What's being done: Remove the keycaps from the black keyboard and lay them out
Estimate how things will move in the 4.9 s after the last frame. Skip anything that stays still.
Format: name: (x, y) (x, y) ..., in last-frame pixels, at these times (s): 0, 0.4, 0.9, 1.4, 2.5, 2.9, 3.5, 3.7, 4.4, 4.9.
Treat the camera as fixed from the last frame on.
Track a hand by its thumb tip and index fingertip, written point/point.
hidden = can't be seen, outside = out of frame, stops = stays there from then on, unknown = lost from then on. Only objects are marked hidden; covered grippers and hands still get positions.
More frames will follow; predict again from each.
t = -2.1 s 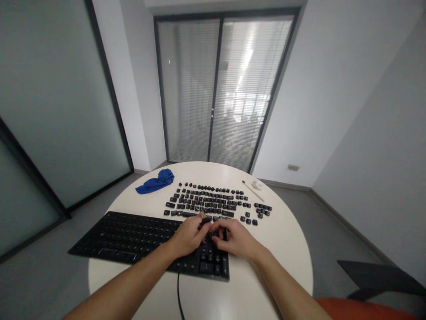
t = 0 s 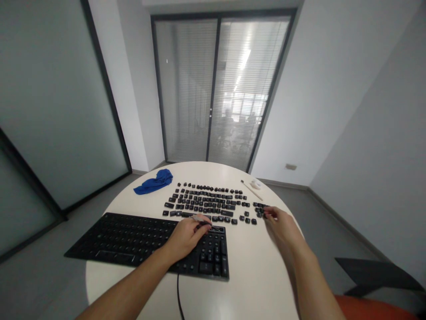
wire keycap puller: (203, 223) (203, 224) (204, 225) (207, 228) (212, 233) (204, 222) (208, 230) stops
black keycap: hidden hidden hidden hidden hidden (211, 246) (216, 239) (217, 236) (219, 232) (249, 205)
left hand: (208, 224)/(211, 228) (209, 226)/(212, 230) (210, 229)/(211, 233) (211, 231)/(209, 237) (213, 238)/(211, 246) (210, 228)/(208, 237) (214, 232)/(213, 239) (214, 233)/(215, 237) stops
right hand: (266, 213)/(263, 210) (265, 215)/(261, 211) (263, 209)/(260, 208) (226, 259)/(220, 238) (217, 261)/(211, 249) (214, 257)/(207, 246) (213, 246)/(214, 240) (213, 243)/(215, 235) (221, 233)/(221, 229) (249, 207)/(248, 201)

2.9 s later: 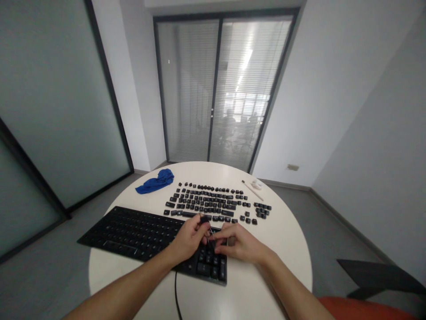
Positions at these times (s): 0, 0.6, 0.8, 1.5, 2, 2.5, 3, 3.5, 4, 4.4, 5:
wire keycap puller: (205, 220) (209, 228) (209, 229) (209, 230) (209, 230) (209, 229) (208, 228) (202, 221) (199, 234) stops
black keycap: (212, 243) (217, 237) (218, 233) (220, 230) (250, 203) (273, 209) (271, 215) (269, 212) stops
left hand: (212, 226)/(210, 235) (215, 230)/(214, 237) (215, 231)/(216, 235) (215, 235)/(219, 239) (215, 233)/(219, 237) (215, 233)/(219, 236) (214, 231)/(218, 236) (208, 225)/(207, 234) (204, 239)/(198, 245) (206, 242)/(201, 247) (206, 244)/(204, 250)
right hand: (215, 254)/(208, 244) (214, 244)/(215, 238) (214, 241)/(216, 233) (222, 231)/(222, 227) (250, 206)/(249, 200) (275, 210)/(272, 206) (274, 219)/(269, 213) (272, 215)/(267, 210) (225, 241)/(220, 228) (213, 272)/(211, 244) (213, 271)/(212, 244)

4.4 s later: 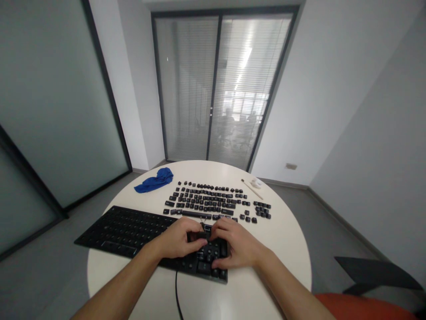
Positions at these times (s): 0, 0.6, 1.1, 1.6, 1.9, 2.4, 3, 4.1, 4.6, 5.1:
wire keycap puller: (200, 236) (201, 236) (201, 240) (205, 232) (204, 237) (205, 233) (205, 232) (206, 230) (201, 219) (201, 225)
left hand: (206, 241)/(201, 246) (206, 243)/(204, 248) (205, 249)/(205, 252) (207, 239)/(204, 246) (208, 245)/(203, 249) (206, 239)/(202, 246) (207, 237)/(203, 245) (208, 233)/(204, 243) (208, 224)/(206, 232) (209, 228)/(208, 235)
right hand: (213, 271)/(211, 243) (213, 269)/(212, 243) (214, 267)/(213, 242) (213, 264)/(209, 245) (212, 263)/(209, 247) (212, 260)/(205, 248) (206, 262)/(205, 251) (204, 244)/(205, 248) (205, 244)/(206, 236) (207, 236)/(210, 232)

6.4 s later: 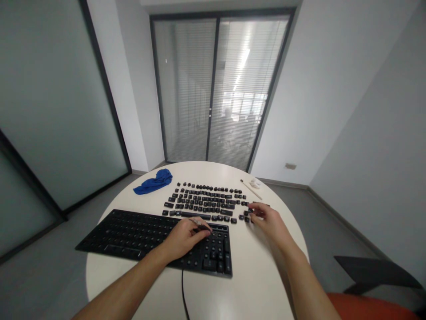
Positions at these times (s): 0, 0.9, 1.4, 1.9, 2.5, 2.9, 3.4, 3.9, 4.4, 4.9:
wire keycap puller: (201, 227) (202, 227) (204, 231) (204, 231) (208, 235) (211, 239) (212, 236) (204, 220) (206, 230) (205, 227)
black keycap: (250, 209) (259, 217) stops
black keycap: hidden hidden hidden hidden hidden hidden hidden (209, 243) (215, 238) (215, 231)
left hand: (209, 230)/(212, 234) (209, 231)/(212, 235) (212, 237)/(210, 243) (211, 238)/(209, 245) (211, 242)/(206, 248) (213, 246)/(206, 251) (214, 243)/(214, 248) (213, 227)/(210, 232) (213, 234)/(214, 239) (212, 229)/(216, 234)
right hand: (251, 213)/(248, 206) (265, 222)/(259, 215) (261, 220)/(257, 215) (244, 218)/(242, 216) (222, 258)/(220, 240) (222, 258)/(220, 240) (218, 261)/(216, 249) (211, 256)/(206, 245) (214, 244)/(215, 239) (214, 234)/(212, 231)

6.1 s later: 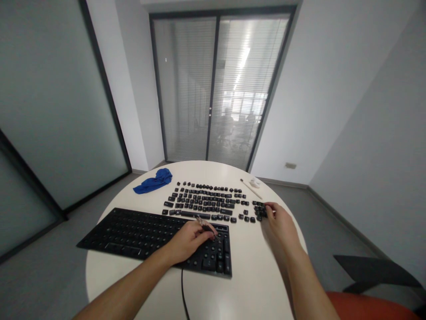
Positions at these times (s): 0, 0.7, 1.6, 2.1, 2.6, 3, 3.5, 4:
wire keycap puller: (206, 228) (207, 228) (209, 231) (211, 233) (215, 238) (221, 246) (218, 234) (218, 233)
black keycap: (266, 211) (266, 217) stops
right hand: (267, 207)/(263, 205) (268, 217)/(268, 217) (254, 211)/(253, 212) (228, 245)/(225, 242) (225, 246)/(223, 244) (226, 245)/(223, 246) (218, 263)/(218, 254) (216, 249)/(223, 254)

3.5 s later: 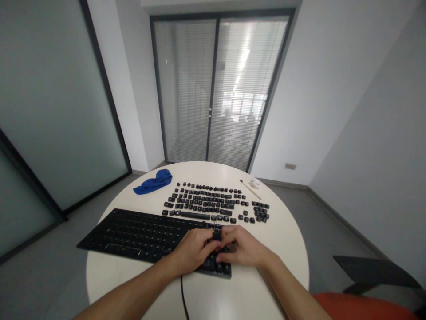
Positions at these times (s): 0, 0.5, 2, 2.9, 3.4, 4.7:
wire keycap puller: (217, 235) (217, 234) (208, 227) (208, 228) (208, 228) (202, 236)
black keycap: hidden hidden (223, 219) (273, 219) (270, 221) (268, 223)
left hand: (218, 241)/(220, 250) (218, 238)/(217, 249) (216, 232)/(216, 237) (216, 233)/(216, 237) (217, 233)/(216, 238) (211, 241)/(210, 248)
right hand: (217, 263)/(217, 254) (215, 250)/(222, 255) (225, 221)/(225, 219) (273, 221)/(272, 211) (274, 225)/(270, 211) (235, 231)/(224, 226)

